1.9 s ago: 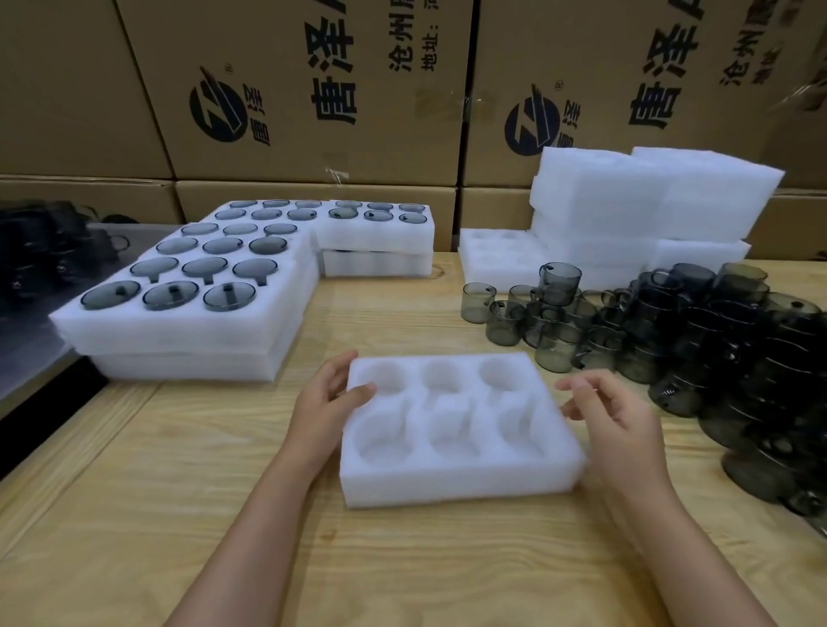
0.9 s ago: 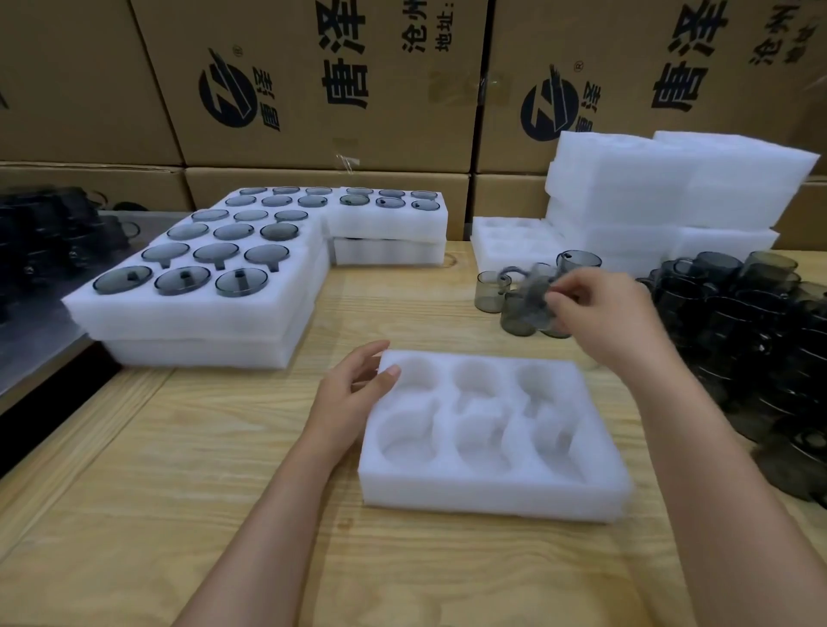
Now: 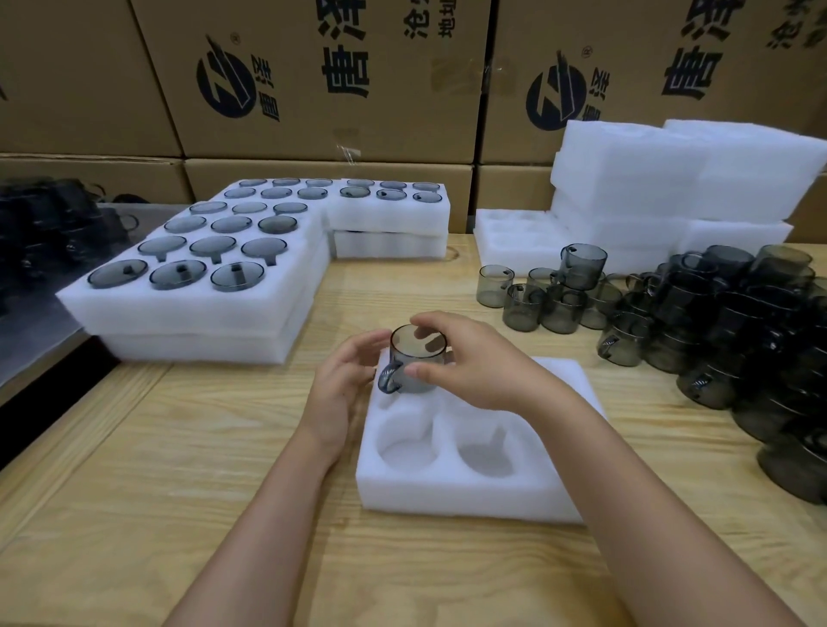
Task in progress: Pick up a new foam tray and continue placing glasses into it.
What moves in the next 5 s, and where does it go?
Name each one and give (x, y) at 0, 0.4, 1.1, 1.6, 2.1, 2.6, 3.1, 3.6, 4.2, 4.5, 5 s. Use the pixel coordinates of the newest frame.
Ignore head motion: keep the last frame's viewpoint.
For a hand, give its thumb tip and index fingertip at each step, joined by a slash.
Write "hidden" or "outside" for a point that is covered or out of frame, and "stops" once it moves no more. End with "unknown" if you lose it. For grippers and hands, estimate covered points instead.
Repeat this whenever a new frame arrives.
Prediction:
white foam tray: (481, 437) (486, 438) (501, 432) (499, 430) (500, 430) (500, 430) (499, 432) (489, 423) (465, 424) stops
smoked glass cup: (417, 357) (418, 369) (399, 369) stops
smoked glass cup: (624, 339) (624, 339) (619, 328) (597, 351) (524, 324) (491, 364) (481, 371) (466, 368) stops
smoked glass cup: (522, 308) (522, 308) (522, 308) (522, 308) (522, 308) (522, 308) (522, 308) (520, 306) (558, 344) (583, 357) (538, 353)
left hand: (373, 376)/(395, 337) (403, 332)/(416, 322) (403, 357)/(406, 326) (405, 361)/(413, 332) (403, 360)/(412, 333) (405, 364)/(413, 334) (404, 367)/(415, 334) (388, 368)/(398, 325) (387, 359)/(393, 321) (398, 358)/(413, 356) (394, 353)/(412, 353)
right hand: (399, 366)/(405, 315) (400, 388)/(395, 343) (613, 310)/(613, 301) (574, 342)/(581, 355) (512, 296)/(527, 272) (460, 365)/(470, 327) (451, 379)/(467, 334) (507, 303)/(514, 299) (531, 330)/(558, 324) (558, 342)/(569, 322) (518, 345)/(510, 314)

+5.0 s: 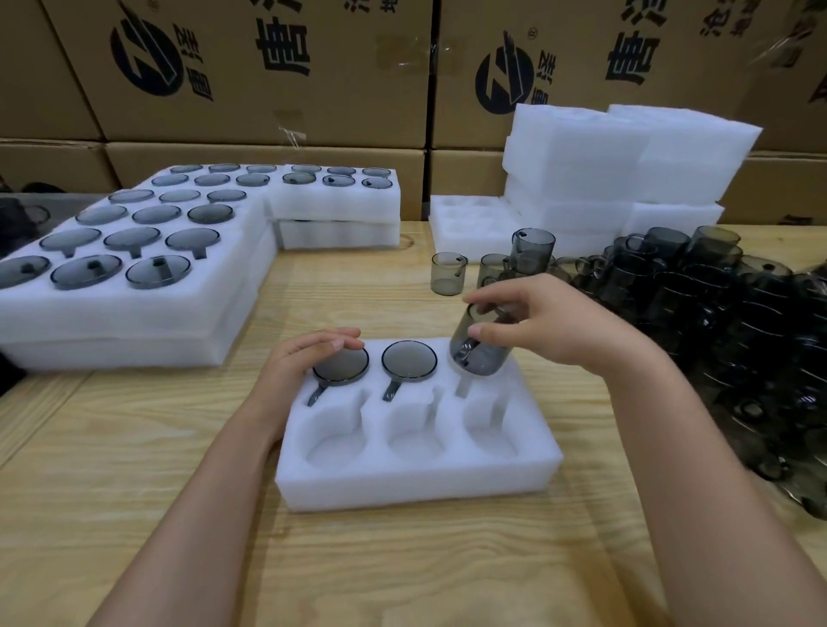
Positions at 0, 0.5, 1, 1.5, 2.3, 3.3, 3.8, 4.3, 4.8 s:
white foam tray: (416, 421) (417, 421) (421, 417) (421, 417) (422, 417) (436, 413) stops
smoked glass cup: hidden hidden hidden hidden hidden (429, 315) (361, 381) (333, 416) (330, 435)
left hand: (339, 347)/(359, 346) (344, 354)/(360, 348) (394, 256)/(403, 261) (517, 312)/(475, 302) (321, 355)/(327, 328) (338, 345)/(336, 328) (360, 363)/(365, 338) (327, 354)/(363, 347) (364, 355)/(377, 347)
right hand: (464, 333)/(456, 301) (460, 350)/(438, 319) (481, 280)/(470, 277) (454, 360)/(465, 320) (486, 303)/(491, 313) (458, 315)/(460, 321) (388, 377)/(393, 379) (346, 434)/(347, 355) (336, 434)/(345, 379)

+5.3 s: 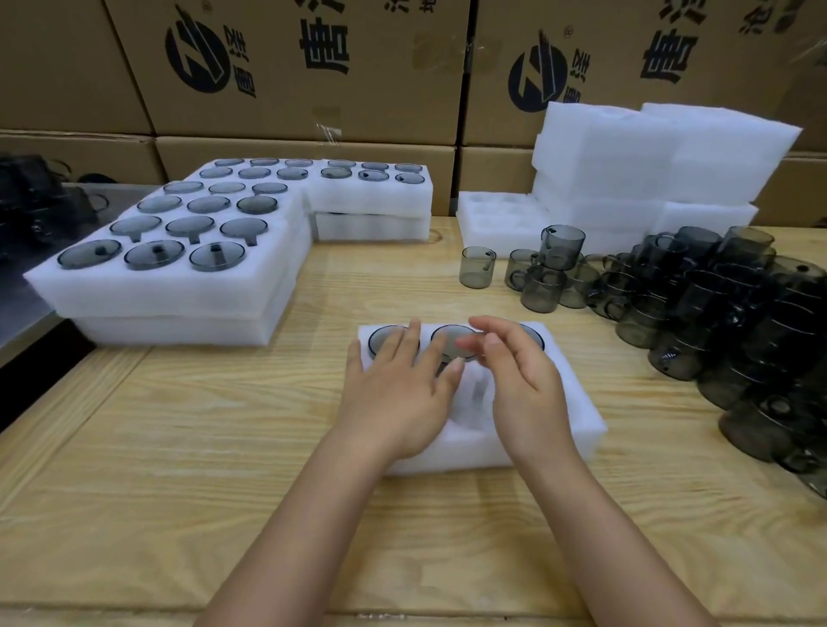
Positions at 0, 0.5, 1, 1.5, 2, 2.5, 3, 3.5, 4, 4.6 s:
white foam tray: (473, 394) (471, 375) (475, 365) (479, 360) (476, 361) (476, 361) (476, 361) (476, 361) (469, 353) (471, 354)
smoked glass cup: (398, 384) (404, 369) (409, 354) stops
smoked glass cup: hidden hidden hidden hidden (488, 325) (474, 356) (487, 359) (476, 364) (464, 357) (464, 357)
left hand: (460, 359)/(447, 320) (446, 314)/(429, 293) (409, 345)/(397, 335) (402, 337)/(405, 334) (456, 311)/(471, 281) (474, 343)/(466, 323) (498, 325)/(474, 307) (498, 367)/(465, 341) (480, 357)/(462, 327) (480, 356)/(464, 326)
right hand: (486, 330)/(465, 322) (542, 337)/(547, 323) (602, 313)/(601, 306) (679, 299)/(685, 317) (487, 331)/(507, 308) (482, 360)/(479, 345) (498, 317)/(474, 301) (484, 350)/(475, 317) (758, 340)/outside (786, 366)/outside

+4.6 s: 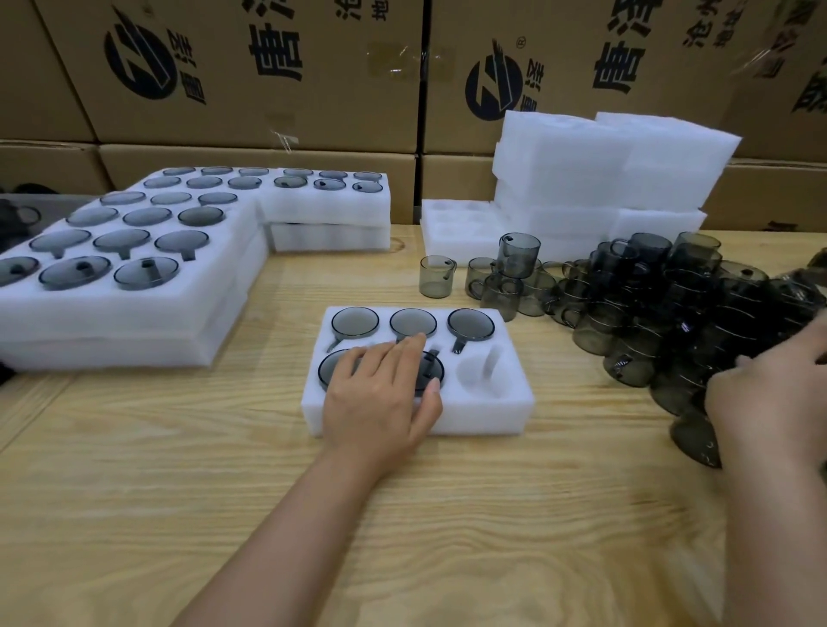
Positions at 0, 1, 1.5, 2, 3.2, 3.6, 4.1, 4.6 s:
white foam tray: (417, 370) (416, 370) (416, 370) (416, 370) (416, 370) (409, 371) (328, 315) (314, 264)
smoked glass cup: hidden (462, 370) (463, 349) (490, 364) hidden (356, 250) stops
left hand: (428, 372)/(413, 340) (478, 398)/(455, 320) (469, 386)/(431, 322) (464, 379)/(467, 339) (538, 366)/(482, 303) (489, 409)/(484, 331) (383, 365)/(386, 305) (356, 290)/(357, 248)
right hand: (729, 370)/(809, 315) (459, 392)/(467, 302) (443, 373)/(463, 317) (477, 374)/(483, 322) (489, 310)/(489, 312) (539, 361)/(502, 370) (497, 373)/(484, 368) (482, 379)/(477, 366)

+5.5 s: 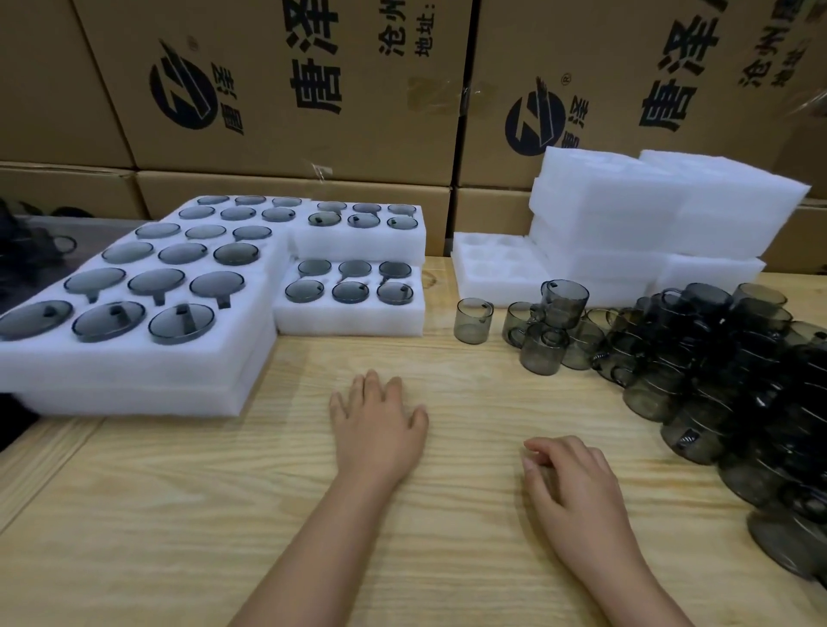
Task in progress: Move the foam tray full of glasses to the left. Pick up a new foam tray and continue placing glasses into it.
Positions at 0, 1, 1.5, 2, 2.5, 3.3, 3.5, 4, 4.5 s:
white foam tray: (500, 265) (488, 249) (442, 310) (463, 467) (464, 465) (462, 488) (458, 490) (478, 487) (478, 487)
smoked glass cup: (563, 304) (563, 304) (563, 304) (563, 304) (558, 303) (365, 397) (351, 379) (407, 384) (408, 387)
left hand: (417, 400)/(394, 372) (419, 397)/(398, 364) (353, 384)/(362, 364) (372, 430)/(363, 374) (365, 399)/(357, 367) (352, 381)/(378, 375) (328, 368)/(369, 369) (383, 410)/(380, 361) (369, 451)/(382, 363)
right hand: (524, 465)/(519, 449) (468, 238)/(470, 252) (522, 359)/(549, 311) (556, 482)/(552, 509) (553, 320)/(575, 283) (383, 410)/(389, 407) (369, 382)/(360, 352) (386, 359)/(400, 325) (385, 375)/(390, 330)

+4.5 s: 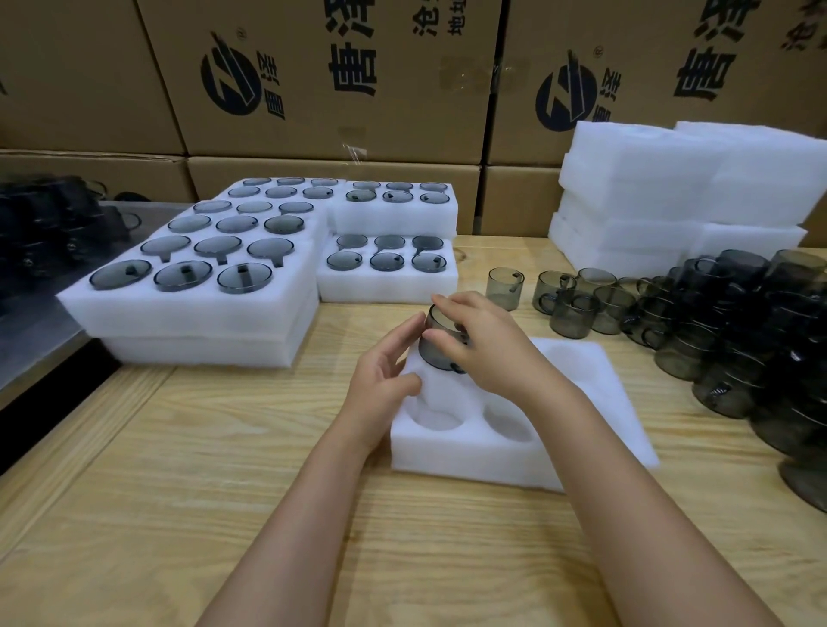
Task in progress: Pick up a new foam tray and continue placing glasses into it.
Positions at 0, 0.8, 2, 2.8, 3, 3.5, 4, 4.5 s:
white foam tray: (514, 414) (514, 414) (524, 413) (537, 420) stops
smoked glass cup: (446, 339) (453, 351) (463, 351) stops
smoked glass cup: (572, 314) (572, 314) (566, 312) (525, 336) (524, 342) (518, 351) (510, 354) (503, 356)
left hand: (412, 392)/(422, 316) (431, 332)/(435, 308) (424, 376)/(418, 326) (505, 338)/(512, 291) (507, 347)/(509, 307) (511, 363)/(490, 328) (509, 364)/(520, 321) (446, 328)/(441, 294)
right hand: (426, 325)/(428, 287) (441, 310)/(439, 298) (561, 307)/(568, 319) (526, 318)/(519, 301) (520, 323)/(515, 303) (516, 344)/(504, 308) (503, 341)/(498, 317) (499, 352)/(501, 321)

